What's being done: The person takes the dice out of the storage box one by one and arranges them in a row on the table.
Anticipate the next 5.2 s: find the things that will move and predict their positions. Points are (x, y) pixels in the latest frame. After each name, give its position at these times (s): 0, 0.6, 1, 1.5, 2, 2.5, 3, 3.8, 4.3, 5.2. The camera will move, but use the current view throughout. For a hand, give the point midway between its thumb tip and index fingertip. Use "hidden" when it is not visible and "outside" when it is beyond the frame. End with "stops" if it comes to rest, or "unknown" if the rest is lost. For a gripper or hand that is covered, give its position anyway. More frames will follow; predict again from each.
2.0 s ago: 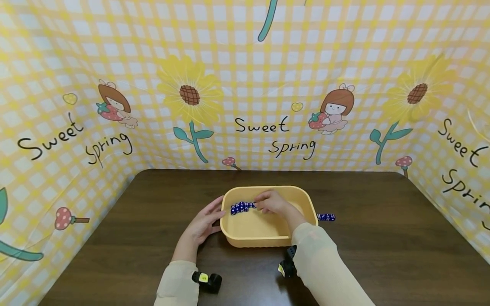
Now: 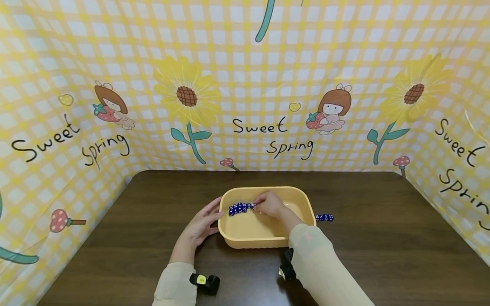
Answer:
blue die with white pips: (253, 206) (250, 200) (257, 190) (278, 178) (302, 178) (324, 190) (335, 204) (335, 217) stops
right hand: (246, 206) (243, 200) (249, 190) (270, 180) (293, 179) (316, 190) (326, 203) (327, 215) (326, 217) (332, 207)

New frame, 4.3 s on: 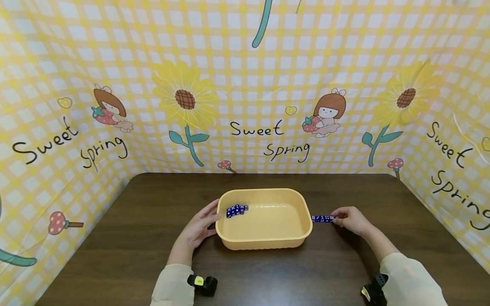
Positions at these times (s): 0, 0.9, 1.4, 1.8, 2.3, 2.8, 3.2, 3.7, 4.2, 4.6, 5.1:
right hand: (322, 218) (328, 208) (329, 191) (320, 180) (301, 170) (280, 170) (264, 176) (246, 191) (237, 202) (236, 206) (233, 210)

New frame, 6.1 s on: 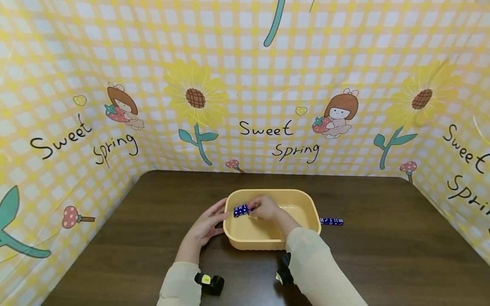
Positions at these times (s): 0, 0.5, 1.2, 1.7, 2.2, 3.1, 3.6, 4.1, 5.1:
blue die with white pips: (250, 211) (250, 212) (251, 212) (255, 205) (267, 192) (315, 178) (337, 193) (346, 211) (345, 221)
right hand: (242, 211) (242, 212) (242, 213) (248, 205) (258, 192) (306, 178) (327, 192) (336, 212) (334, 220)

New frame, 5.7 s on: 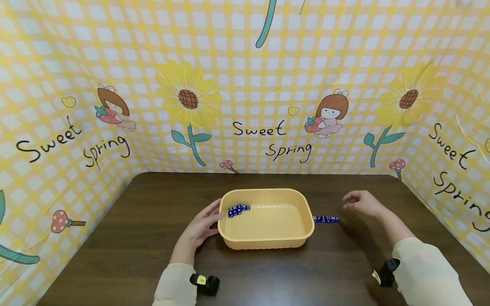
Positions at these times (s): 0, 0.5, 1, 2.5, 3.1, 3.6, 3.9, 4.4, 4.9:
right hand: (334, 203) (332, 186) (317, 170) (247, 187) (237, 199) (233, 209) (232, 210) stops

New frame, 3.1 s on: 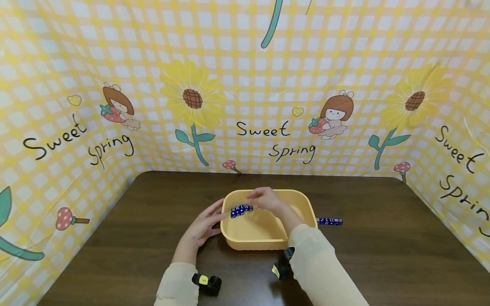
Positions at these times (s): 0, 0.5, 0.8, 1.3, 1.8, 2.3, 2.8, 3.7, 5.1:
blue die with white pips: (241, 212) (241, 212) (242, 212) (243, 212) (243, 214) (242, 214) (242, 215) (245, 204) (319, 179)
right hand: (240, 200) (236, 209) (235, 211) (234, 211) (235, 213) (236, 216) (234, 214) (237, 204) (310, 180)

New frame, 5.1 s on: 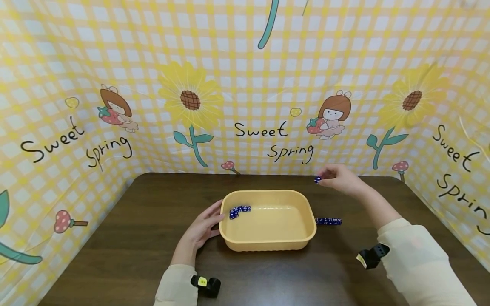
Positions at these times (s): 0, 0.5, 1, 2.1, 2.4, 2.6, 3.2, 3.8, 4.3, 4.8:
blue die with white pips: (317, 179) (340, 194) (346, 211) (344, 221) stops
right hand: (308, 180) (331, 195) (337, 211) (335, 220) (334, 220) (335, 219) (347, 203) (335, 184) (312, 172) (277, 171)

